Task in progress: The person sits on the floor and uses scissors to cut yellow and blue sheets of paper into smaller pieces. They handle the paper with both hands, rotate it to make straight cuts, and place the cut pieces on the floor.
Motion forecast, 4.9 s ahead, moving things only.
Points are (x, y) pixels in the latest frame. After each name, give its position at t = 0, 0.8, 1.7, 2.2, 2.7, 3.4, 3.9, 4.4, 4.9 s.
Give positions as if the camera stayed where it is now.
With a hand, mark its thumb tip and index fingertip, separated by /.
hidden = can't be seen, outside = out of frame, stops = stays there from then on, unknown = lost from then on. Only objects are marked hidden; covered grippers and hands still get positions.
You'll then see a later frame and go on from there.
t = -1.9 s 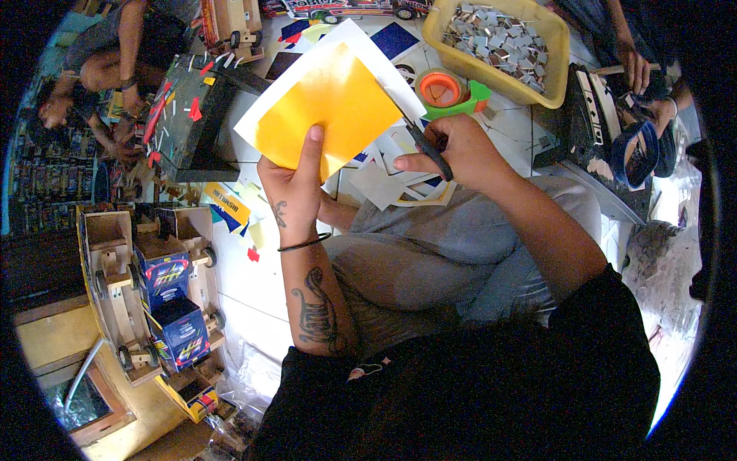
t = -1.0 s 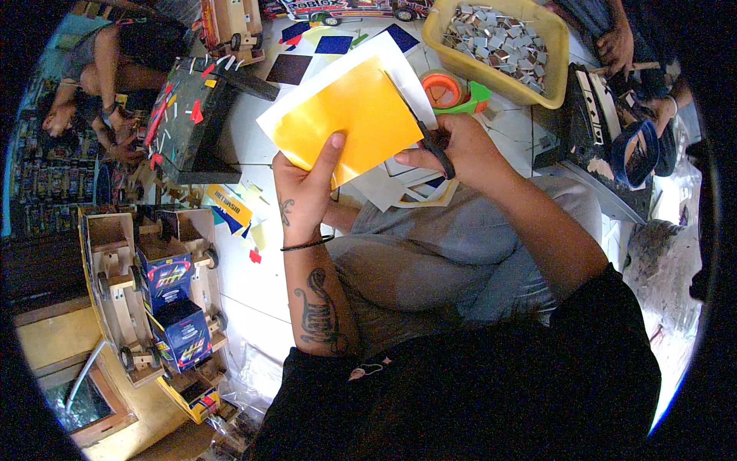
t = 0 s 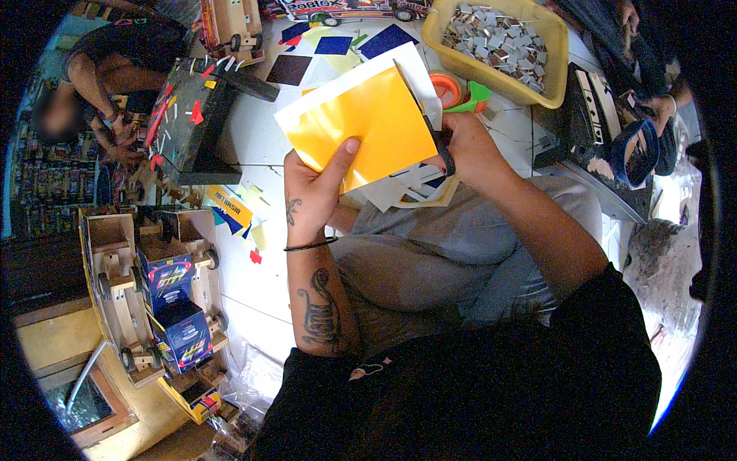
black-handled scissors: (432, 133) (478, 76) (436, 109) (408, 150) (412, 146) (411, 146) (414, 144) (415, 140) (418, 136)
glossy yellow sheet: (362, 127) (380, 158) (308, 105) (295, 103) (304, 102) (305, 103) (314, 103) (330, 106) (343, 107)
left hand: (354, 141)/(348, 132) (374, 168)/(370, 162) (313, 124)/(320, 127) (302, 125)/(308, 132) (313, 126)/(317, 135) (313, 124)/(319, 134) (320, 126)/(325, 131) (332, 127)/(337, 137) (346, 128)/(350, 138)
right hand: (408, 159)/(428, 148) (447, 113)/(456, 93) (411, 148)/(422, 121) (399, 190)/(425, 181) (395, 185)/(424, 170) (393, 183)/(428, 168) (393, 178)/(430, 163) (393, 171)/(431, 155) (393, 165)/(428, 148)

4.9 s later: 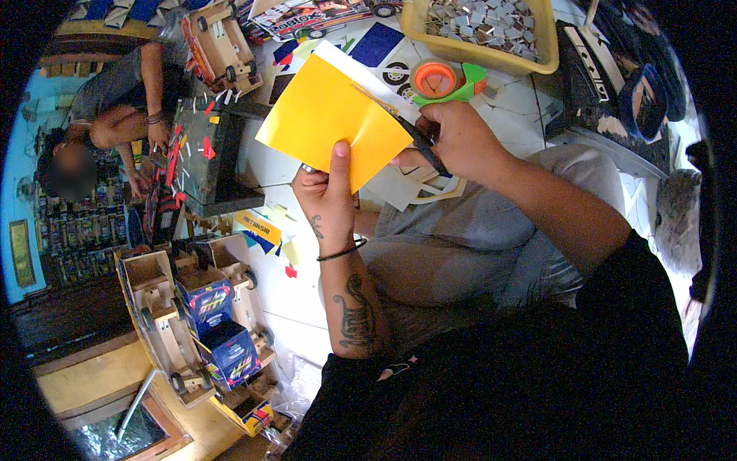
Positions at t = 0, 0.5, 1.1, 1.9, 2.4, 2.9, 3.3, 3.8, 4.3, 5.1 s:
black-handled scissors: (415, 134) (417, 124) (423, 122) (429, 119) (433, 116) (432, 113) (431, 106) (460, 71) (423, 83) (397, 141)
glossy yellow sheet: (334, 122) (349, 121) (362, 123) (375, 126) (379, 128) (379, 127) (380, 128) (402, 113) (393, 111) (369, 121)
left hand: (340, 142)/(348, 149) (353, 143)/(358, 156) (365, 145)/(370, 152) (384, 151)/(386, 152) (386, 148)/(390, 149) (387, 148)/(389, 150) (386, 150)/(390, 153) (353, 136)/(379, 118) (394, 139)/(394, 119) (373, 132)/(397, 125)
right hand: (393, 168)/(428, 142) (404, 155)/(426, 132) (421, 137)/(426, 126) (422, 137)/(429, 127) (421, 131)/(425, 119) (425, 131)/(426, 120) (423, 123)/(429, 119) (434, 88)/(441, 60) (432, 90)/(427, 55) (417, 154)/(389, 125)

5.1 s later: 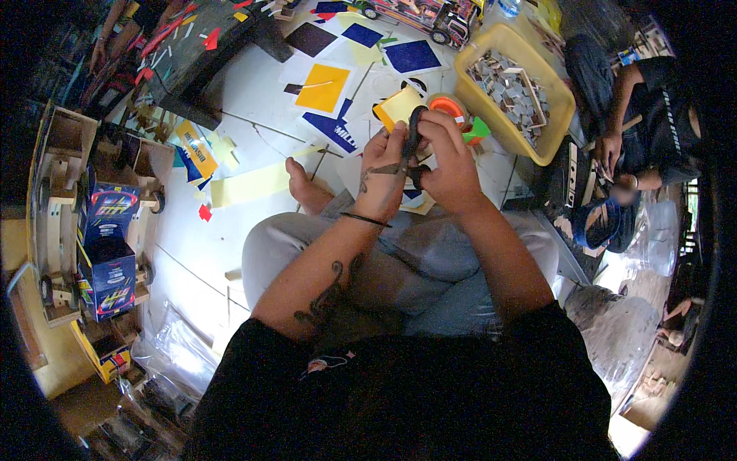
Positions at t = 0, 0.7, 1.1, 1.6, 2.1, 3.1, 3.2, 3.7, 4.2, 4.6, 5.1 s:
black-handled scissors: (412, 141) (454, 126) (446, 125) (444, 128) (447, 131) (484, 106) (486, 107) (476, 110) (464, 118) (456, 121) (484, 115)
glossy yellow sheet: (398, 109) (408, 118) (407, 119) (407, 120) (407, 116) (425, 131) (425, 133) (422, 127) (409, 119) (406, 117) (417, 108)
left hand: (395, 120)/(414, 128) (402, 119)/(415, 125) (400, 121)/(416, 127) (397, 120)/(414, 123) (394, 118)/(408, 128) (408, 127)/(413, 126) (413, 130)/(413, 127) (408, 127)/(417, 138) (393, 115)/(407, 125) (396, 114)/(411, 120) (395, 121)/(394, 125)
right hand: (418, 161)/(419, 123) (434, 127)/(456, 102) (433, 130)/(452, 103) (430, 131)/(452, 104) (425, 135)/(450, 105) (446, 118)/(458, 99) (446, 118)/(459, 99) (444, 121)/(456, 96) (433, 133)/(442, 105) (422, 130)/(455, 98) (450, 118)/(469, 98)

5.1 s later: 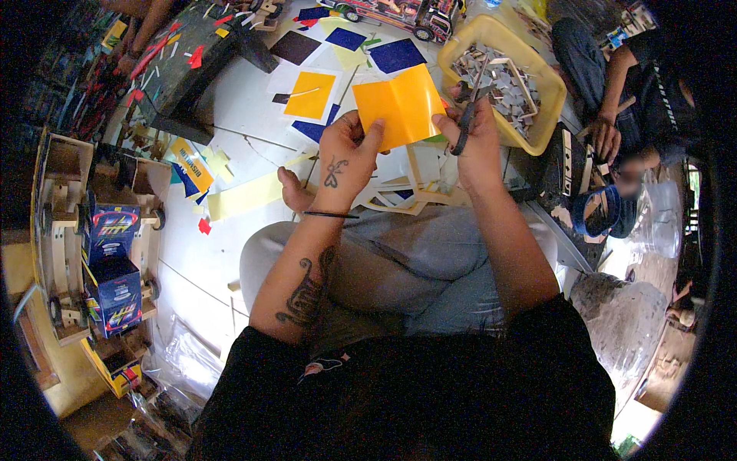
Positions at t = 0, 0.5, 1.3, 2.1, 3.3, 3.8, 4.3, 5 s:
black-handled scissors: (469, 109) (388, 163) (394, 147) (395, 146) (400, 143) (405, 140) (411, 137) (399, 146)
glossy yellow sheet: (400, 108) (336, 83) (370, 92) (369, 89) (381, 92) (389, 100) (395, 104) (374, 122)
left hand: (379, 124)/(379, 128) (322, 102)/(320, 106) (354, 109)/(350, 117) (354, 110)/(349, 118) (361, 112)/(357, 111) (371, 118)/(367, 122) (378, 121)/(375, 122) (364, 112)/(362, 110)
right hand: (434, 116)/(452, 94) (375, 187)/(403, 188) (377, 174)/(408, 180) (376, 171)/(409, 179) (379, 166)/(411, 176) (384, 161)/(406, 166) (383, 158)/(398, 144) (378, 172)/(391, 147)

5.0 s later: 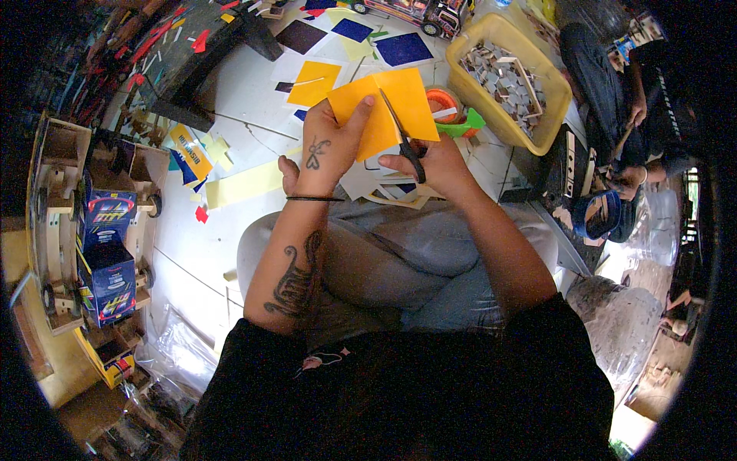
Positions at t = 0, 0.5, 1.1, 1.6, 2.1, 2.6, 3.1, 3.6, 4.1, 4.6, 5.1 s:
black-handled scissors: (404, 138) (411, 137) (412, 136) (408, 132) (530, 91) (519, 87) (510, 88) (506, 90) (488, 91) (475, 96) (464, 108)
glossy yellow sheet: (380, 113) (387, 120) (381, 125) (375, 125) (379, 132) (390, 130) (390, 132) (251, 142) (199, 165) stops
small yellow paper piece: hidden hidden (417, 116) (417, 116) (417, 116) (417, 116) (414, 126) (255, 140) hidden hidden hidden
left hand: (371, 102)/(368, 101) (385, 108)/(382, 107) (389, 111)/(387, 112) (374, 112)/(371, 111) (371, 126)/(361, 130) (390, 136)/(368, 105) (388, 135)/(379, 112) (242, 139)/(243, 140) (203, 190)/(203, 191) (248, 253)/(237, 246) (311, 192)/(303, 178)
right hand: (382, 164)/(395, 140) (388, 161)/(394, 133) (393, 159)/(396, 136) (396, 157)/(405, 146) (519, 79)/(506, 89) (509, 73)/(496, 82) (500, 75)/(489, 84) (498, 77)/(488, 81) (474, 84)/(468, 89) (461, 85)/(458, 97) (452, 96)/(452, 105)

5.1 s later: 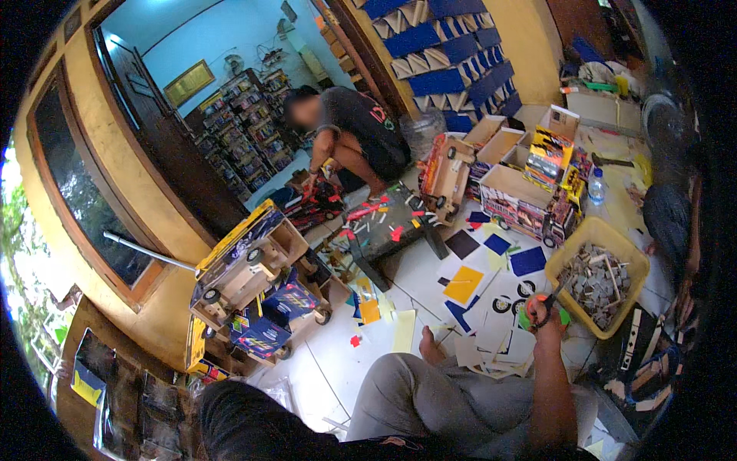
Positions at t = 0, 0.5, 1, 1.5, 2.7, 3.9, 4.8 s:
black-handled scissors: (544, 307) (540, 306) (541, 306) (516, 314) (591, 300) (576, 302) (563, 307)
yellow square on white backing: (463, 285) (463, 285) (463, 285) (463, 285) (465, 282) (473, 288) (473, 301)
left hand: (436, 356)/(435, 346) (462, 355)/(462, 347) (507, 438)/(512, 431) outside (476, 296)/(447, 281) (475, 271)/(465, 258) (479, 264)/(460, 242)
right hand: (535, 299)/(536, 306) (530, 302)/(530, 305) (523, 306)/(523, 315) (498, 315)/(503, 327) (594, 288)/(589, 293) (580, 291)/(572, 295) (570, 294)/(560, 301)

